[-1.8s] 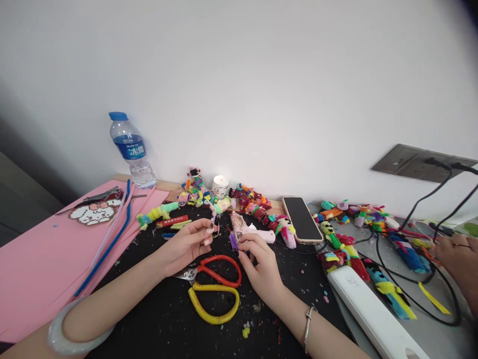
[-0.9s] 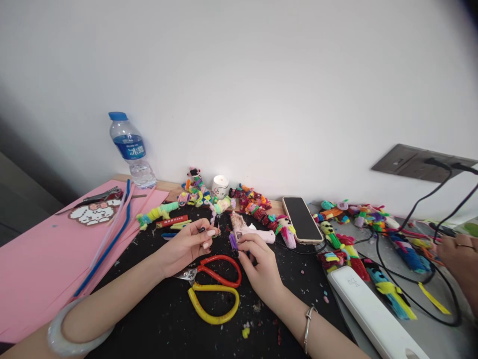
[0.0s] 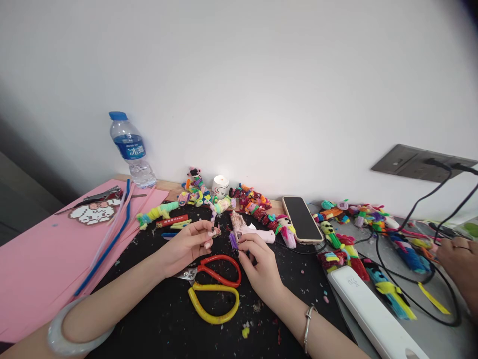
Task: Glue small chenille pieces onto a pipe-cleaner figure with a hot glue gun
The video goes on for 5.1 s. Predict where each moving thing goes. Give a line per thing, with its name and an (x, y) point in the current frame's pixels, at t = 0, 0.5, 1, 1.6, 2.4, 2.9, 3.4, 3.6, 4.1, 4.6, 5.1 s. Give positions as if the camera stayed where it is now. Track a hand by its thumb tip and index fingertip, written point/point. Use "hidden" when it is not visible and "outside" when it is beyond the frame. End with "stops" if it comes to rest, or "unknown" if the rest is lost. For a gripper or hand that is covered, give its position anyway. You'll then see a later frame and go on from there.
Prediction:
purple chenille figure piece: (233, 240) (234, 240) (234, 240) (233, 240) (228, 246) (229, 252) (222, 238) (217, 232) (213, 229) (216, 233) (215, 234)
pink hot glue gun: (246, 230) (246, 230) (246, 230) (246, 230) (246, 230) (246, 230) (246, 230) (242, 232) (249, 232) (247, 240) (248, 240)
left hand: (216, 233)/(212, 230) (216, 235)/(206, 236) (216, 232)/(217, 227) (216, 232)/(213, 230) (224, 248)/(227, 237) (225, 255)/(232, 246) (220, 235)/(224, 226) (217, 230)/(220, 219) (214, 226)/(217, 218) (216, 228)/(219, 222) (217, 229)/(220, 224)
right hand: (241, 251)/(235, 254) (241, 251)/(235, 254) (242, 251)/(235, 254) (241, 251)/(235, 253) (237, 255)/(231, 258) (234, 260)/(229, 263) (245, 250)/(236, 245) (256, 245)/(247, 229) (250, 240)/(249, 233) (243, 245)/(248, 250) (243, 246)/(247, 249)

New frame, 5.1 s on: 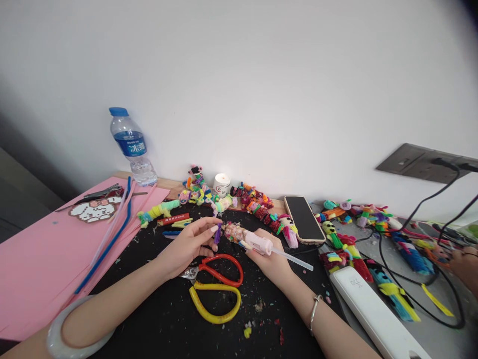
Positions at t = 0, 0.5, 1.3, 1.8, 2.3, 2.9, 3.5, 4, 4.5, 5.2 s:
right hand: (245, 245)/(249, 248) (244, 247)/(251, 253) (242, 251)/(247, 253) (240, 252)/(249, 255) (241, 251)/(250, 255) (243, 250)/(254, 256) stops

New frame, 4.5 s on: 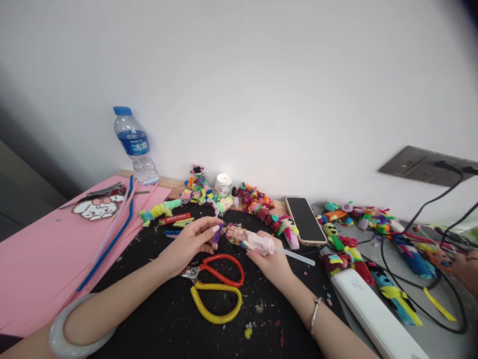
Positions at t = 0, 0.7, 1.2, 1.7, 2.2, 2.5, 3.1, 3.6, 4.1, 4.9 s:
purple chenille figure piece: (219, 233) (218, 230) (217, 230) (218, 231) (218, 233) (218, 233) (217, 234) (215, 225) (212, 220) (197, 209)
pink hot glue gun: (252, 239) (249, 244) (249, 245) (250, 242) (252, 239) (252, 238) (253, 237) (250, 230) stops
short blue chenille piece: (172, 235) (172, 235) (172, 235) (172, 235) (172, 235) (172, 235) (172, 235) (172, 235) (181, 231) (194, 225)
left hand: (220, 228)/(223, 224) (218, 224)/(221, 221) (218, 224)/(222, 221) (219, 225)/(222, 222) (220, 227)/(223, 223) (220, 228)/(224, 223) (221, 228)/(225, 224) (215, 223)/(217, 215) (213, 218)/(213, 211) (197, 207)/(193, 206)
right hand: (248, 249)/(258, 253) (245, 252)/(257, 256) (244, 252)/(255, 256) (246, 251)/(258, 255) (249, 248)/(259, 253) (249, 248)/(258, 253) (251, 246)/(256, 250) (256, 242)/(253, 226) (259, 243)/(254, 226) (259, 242)/(251, 229)

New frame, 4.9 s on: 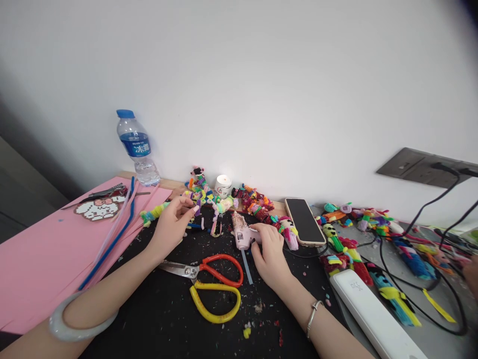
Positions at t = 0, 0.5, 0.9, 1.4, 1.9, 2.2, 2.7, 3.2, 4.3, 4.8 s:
purple chenille figure piece: (197, 209) (196, 209) (197, 211) (209, 214) (220, 228) (220, 231) (219, 231) (215, 225) (223, 239) (226, 244)
short blue chenille piece: (194, 225) (196, 225) (197, 225) (202, 231) (219, 238) (223, 242) (222, 245) (232, 243) (227, 252) (225, 255)
left hand: (197, 208)/(193, 207) (194, 212)/(194, 209) (195, 212)/(196, 208) (209, 216)/(203, 210) (220, 229)/(215, 220) (219, 231)/(216, 222) (220, 228)/(217, 221) (215, 225)/(210, 217) (224, 237)/(225, 231) (227, 243)/(228, 239)
right hand: (257, 242)/(250, 230) (257, 241)/(250, 230) (257, 241)/(250, 231) (249, 246)/(243, 239) (232, 261)/(221, 248) (235, 255)/(226, 249) (237, 256)/(226, 251) (244, 248)/(239, 249) (242, 254)/(234, 257) (239, 256)/(233, 258)

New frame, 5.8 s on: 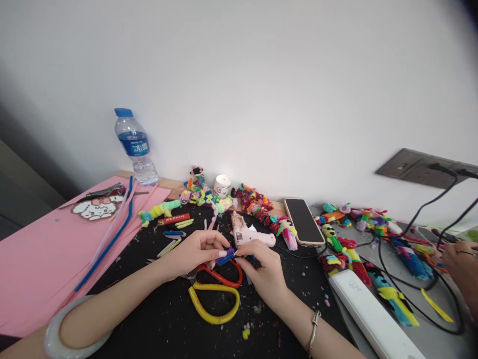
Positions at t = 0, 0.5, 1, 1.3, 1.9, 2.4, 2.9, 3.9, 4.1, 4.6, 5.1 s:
purple chenille figure piece: (228, 253) (228, 255) (228, 257) (227, 260) (227, 265) (234, 253) (232, 253) (230, 249) (230, 251) (228, 254) (228, 250)
short blue chenille piece: (225, 259) (225, 260) (225, 262) (225, 264) (225, 268) (234, 255) (231, 255) (230, 251) stops
left hand: (229, 253)/(229, 251) (229, 254)/(229, 253) (228, 256)/(226, 249) (228, 258)/(224, 247) (229, 263)/(225, 249) (227, 256)/(226, 246) (222, 252)/(226, 252) stops
right hand: (238, 256)/(236, 257) (236, 257)/(235, 260) (235, 259)/(231, 250) (231, 264)/(227, 253) (226, 268)/(228, 265) (236, 256)/(237, 256) (236, 256)/(235, 254) (238, 253)/(234, 250) (236, 255)/(232, 252) (234, 256)/(231, 258) (236, 255)/(234, 248)

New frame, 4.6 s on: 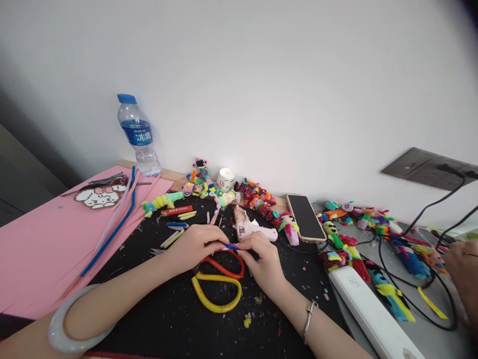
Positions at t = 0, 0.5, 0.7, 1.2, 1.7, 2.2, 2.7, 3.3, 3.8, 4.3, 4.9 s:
purple chenille figure piece: (232, 246) (232, 242) (229, 233) (225, 221) (218, 215) (221, 220) stops
pink hot glue gun: (247, 226) (247, 226) (245, 226) (250, 228) (256, 226) (255, 232) stops
short blue chenille piece: (232, 247) (232, 245) (229, 235) (224, 222) (219, 217) (222, 221) stops
left hand: (226, 243)/(229, 247) (228, 242)/(229, 240) (225, 235)/(226, 231) (223, 225)/(221, 218) (216, 215)/(220, 204) (220, 220)/(223, 211) (222, 223)/(225, 214) stops
right hand: (239, 249)/(235, 250) (240, 248)/(239, 241) (257, 238)/(250, 227) (257, 235)/(254, 222) (254, 233)/(251, 226) (247, 239)/(251, 242) (248, 239)/(252, 239) (248, 238)/(250, 236) stops

